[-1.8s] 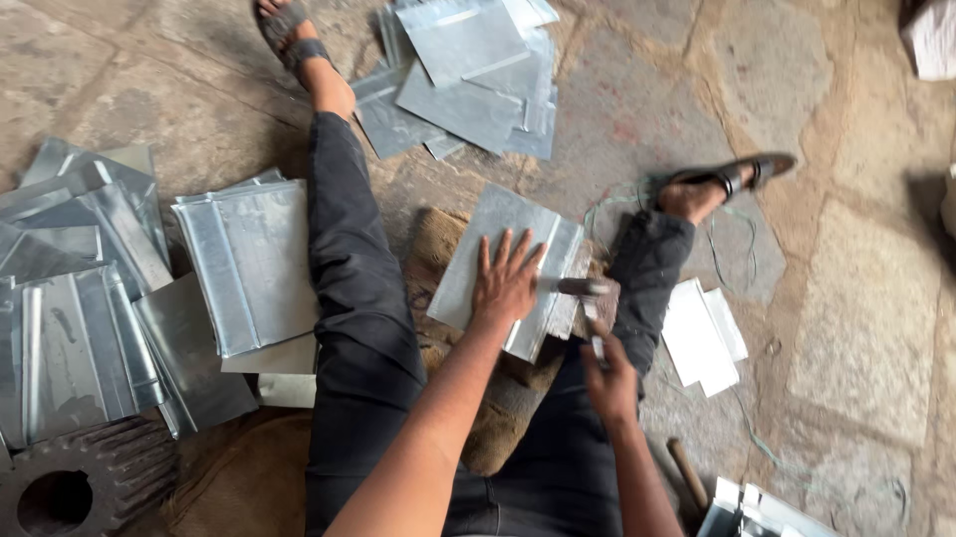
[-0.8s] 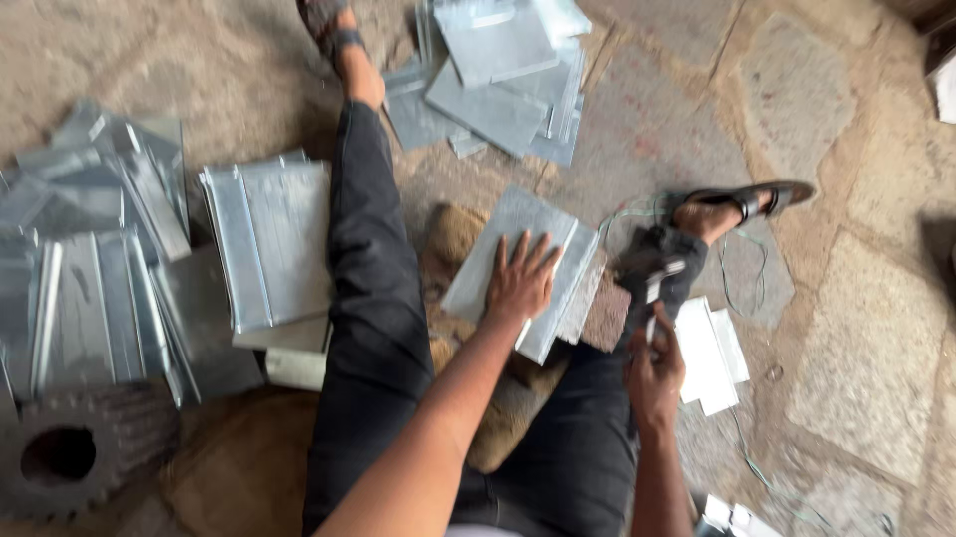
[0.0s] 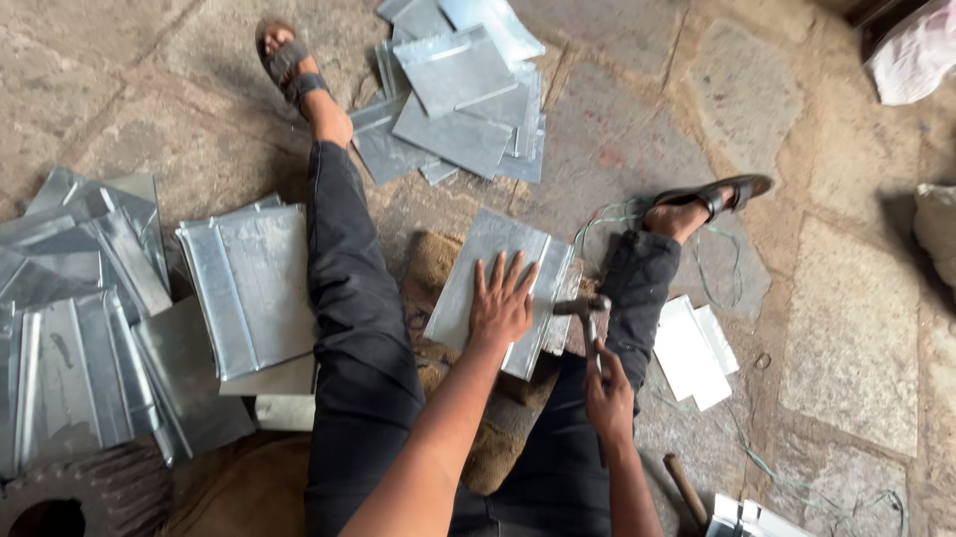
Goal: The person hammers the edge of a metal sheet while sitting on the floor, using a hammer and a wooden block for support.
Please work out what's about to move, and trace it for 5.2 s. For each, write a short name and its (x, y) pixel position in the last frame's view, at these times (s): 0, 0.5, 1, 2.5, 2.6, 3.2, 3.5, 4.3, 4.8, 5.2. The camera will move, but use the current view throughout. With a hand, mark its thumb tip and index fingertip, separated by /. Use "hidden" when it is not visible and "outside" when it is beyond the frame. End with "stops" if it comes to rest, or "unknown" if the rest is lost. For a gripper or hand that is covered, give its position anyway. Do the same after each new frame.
ball-peen hammer: (592, 346) (601, 341) (599, 327) (614, 378) (624, 381) (623, 386) (621, 387) (638, 368) (555, 377) (577, 374)
galvanized metal sheet with a ridge: (499, 291) (494, 314) (495, 313) (495, 320) (503, 318) (510, 320) (502, 273) (511, 248) stops
left hand: (529, 296)/(534, 262) (536, 297)/(535, 258) (534, 300)/(537, 265) (530, 302)/(528, 270) (515, 307)/(508, 278) (467, 304)/(446, 301) (479, 276)/(445, 277) (499, 258)/(455, 264) (501, 255)/(460, 262) (518, 273)/(461, 267)
right hand: (592, 367)/(600, 344) (598, 361)/(609, 341) (602, 350)/(612, 326) (603, 388)/(620, 381) (611, 387)/(624, 382) (611, 390)/(624, 387) (607, 392)/(621, 390) (627, 402)/(615, 416) (552, 412)/(567, 425) (579, 401)/(575, 431)

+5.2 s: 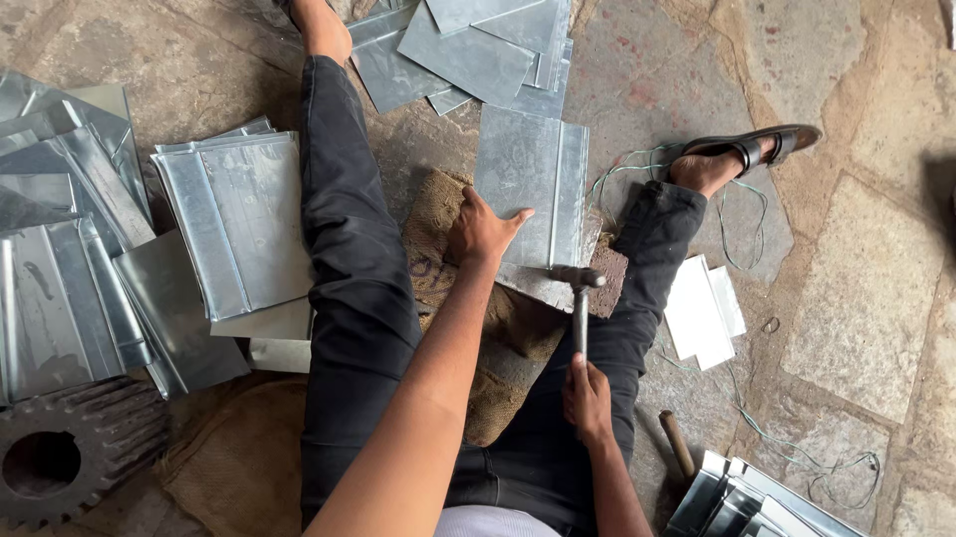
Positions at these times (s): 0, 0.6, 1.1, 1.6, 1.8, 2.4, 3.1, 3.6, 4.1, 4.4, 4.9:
ball-peen hammer: (580, 328) (621, 315) (747, 424) (883, 430) (840, 444) (852, 423) (830, 313) (605, 294) (611, 297) (668, 283) (622, 289)
right hand: (578, 356)/(570, 383) (618, 356)/(590, 373) (708, 436)/(677, 383) (848, 453)/(805, 412) (782, 431)/(775, 380) (776, 435)/(727, 385) (764, 398)/(747, 376) (603, 345)/(604, 335) (601, 342)/(607, 318) (661, 365)/(677, 333) (616, 357)/(616, 345)

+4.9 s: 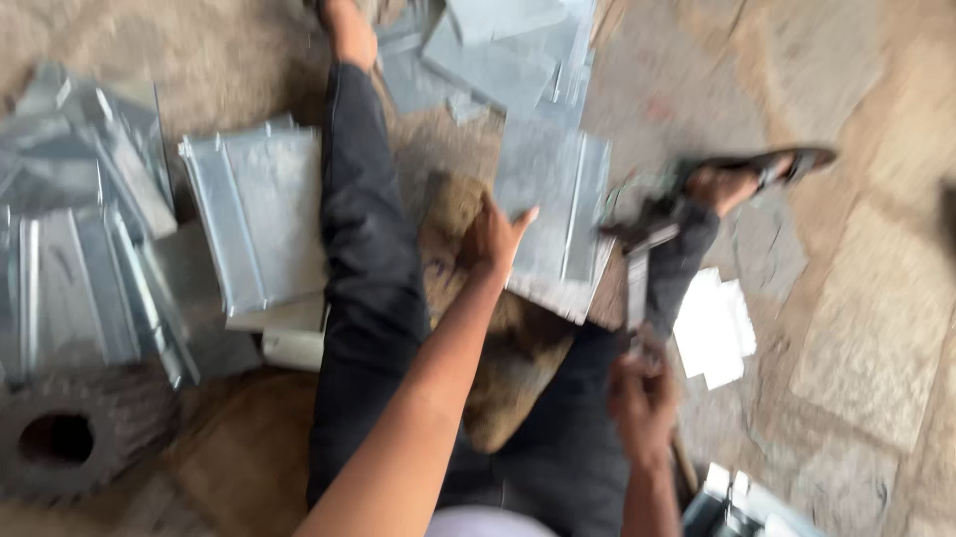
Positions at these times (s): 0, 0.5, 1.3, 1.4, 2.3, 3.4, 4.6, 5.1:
ball-peen hammer: (636, 286) (594, 301) (703, 288) (789, 309) (624, 295) (589, 306) (650, 298) (598, 328)
left hand: (540, 203)/(479, 183) (534, 202)/(480, 189) (531, 204)/(486, 202) (531, 204)/(489, 207) (532, 198)/(482, 193) (534, 205)/(482, 205) (529, 197)/(474, 190) (527, 199)/(478, 200)
right hand: (628, 354)/(628, 342) (604, 354)/(611, 329) (693, 364)/(710, 340) (722, 381)/(741, 368) (622, 348)/(628, 329) (599, 352)/(609, 336) (640, 363)/(645, 346) (603, 378)/(612, 368)

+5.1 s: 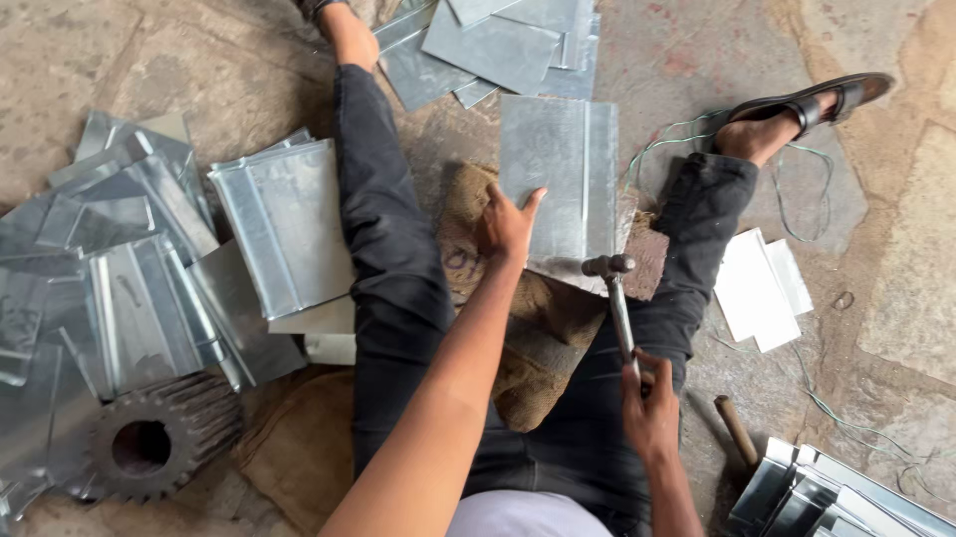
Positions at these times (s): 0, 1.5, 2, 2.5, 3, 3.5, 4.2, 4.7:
ball-peen hammer: (621, 318) (617, 325) (650, 351) (666, 363) (660, 349) (643, 337) (637, 326) (614, 311)
galvanized metal sheet with a ridge: (557, 178) (562, 184) (548, 203) (558, 225) (562, 207) (570, 192) (561, 186) (571, 171)
left hand: (544, 188)/(496, 192) (543, 192)/(498, 196) (522, 225)/(475, 205) (541, 195)/(553, 151) (590, 263)/(591, 225) (582, 212)/(593, 183) (526, 170)/(496, 160) (537, 163)/(503, 139)
right hand: (628, 369)/(637, 358) (615, 364)/(604, 365) (655, 393)/(629, 385) (649, 381)/(639, 391) (632, 375)/(635, 375) (619, 371)/(635, 369) (613, 366)/(625, 373) (608, 347)/(604, 367)

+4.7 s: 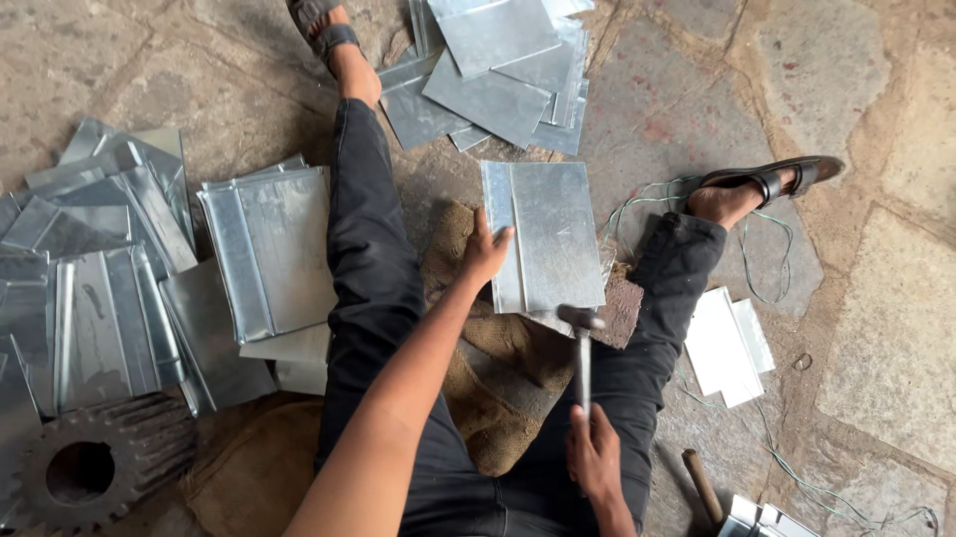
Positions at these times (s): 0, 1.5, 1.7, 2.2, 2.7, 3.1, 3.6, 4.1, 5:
ball-peen hammer: (583, 371) (589, 350) (589, 344) (766, 454) (876, 408) (599, 332) (626, 306) (803, 353) (581, 318)
galvanized metal sheet with a ridge: (542, 237) (556, 224) (560, 227) (557, 219) (562, 223) (563, 235) (562, 229) stops
left hand: (510, 229)/(478, 208) (524, 217)/(499, 207) (527, 219)/(502, 208) (522, 215)/(502, 207) (526, 220)/(507, 212) (525, 218)/(502, 204) (526, 227)/(507, 215) stops
right hand: (577, 408)/(575, 429) (581, 385)/(577, 404) (581, 383)/(579, 400) (666, 409)/(649, 389) (806, 399)/(774, 393) (607, 379)/(603, 392) (612, 361)/(601, 362) (741, 371)/(717, 337) (597, 353)/(598, 362)

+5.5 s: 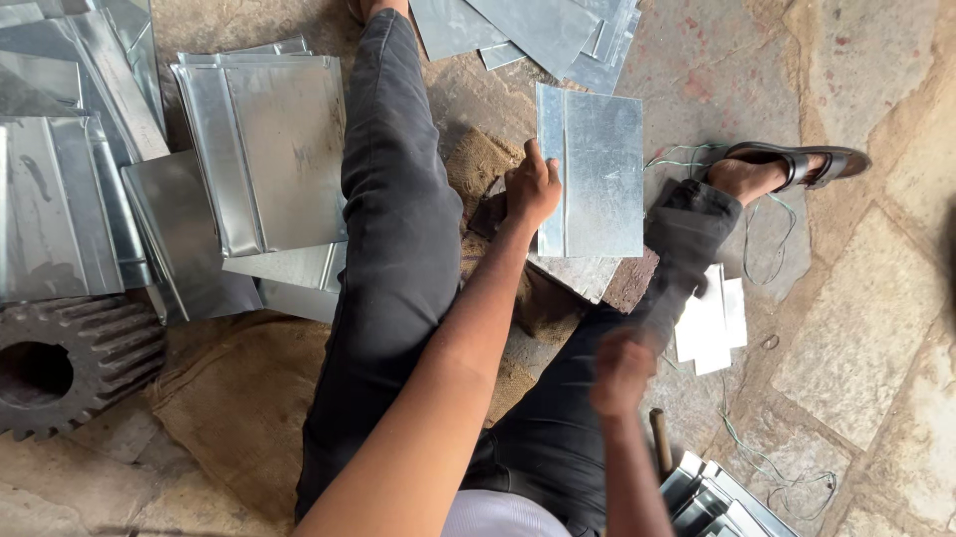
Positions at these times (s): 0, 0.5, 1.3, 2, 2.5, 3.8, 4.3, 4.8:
ball-peen hammer: (665, 291) (856, 407) (766, 362) (622, 310) (819, 399) (591, 315) (599, 330) (629, 345)
galvanized metal sheet with a ridge: (590, 173) (595, 180) (591, 181) (590, 180) (595, 183) (585, 176) (586, 180) (718, 172)
left hand: (552, 162)/(536, 146) (563, 166)/(530, 141) (555, 167)/(531, 144) (554, 170)/(531, 146) (560, 172)/(533, 149) (553, 165)/(531, 146) (548, 163)/(529, 148) (658, 176)/(684, 147)
right hand: (608, 340)/(605, 339) (772, 421)/(726, 371) (675, 383)/(657, 354) (602, 345)/(592, 362) (695, 412)/(671, 378) (602, 358)/(591, 373) (599, 364)/(580, 375) (626, 381)/(592, 380)

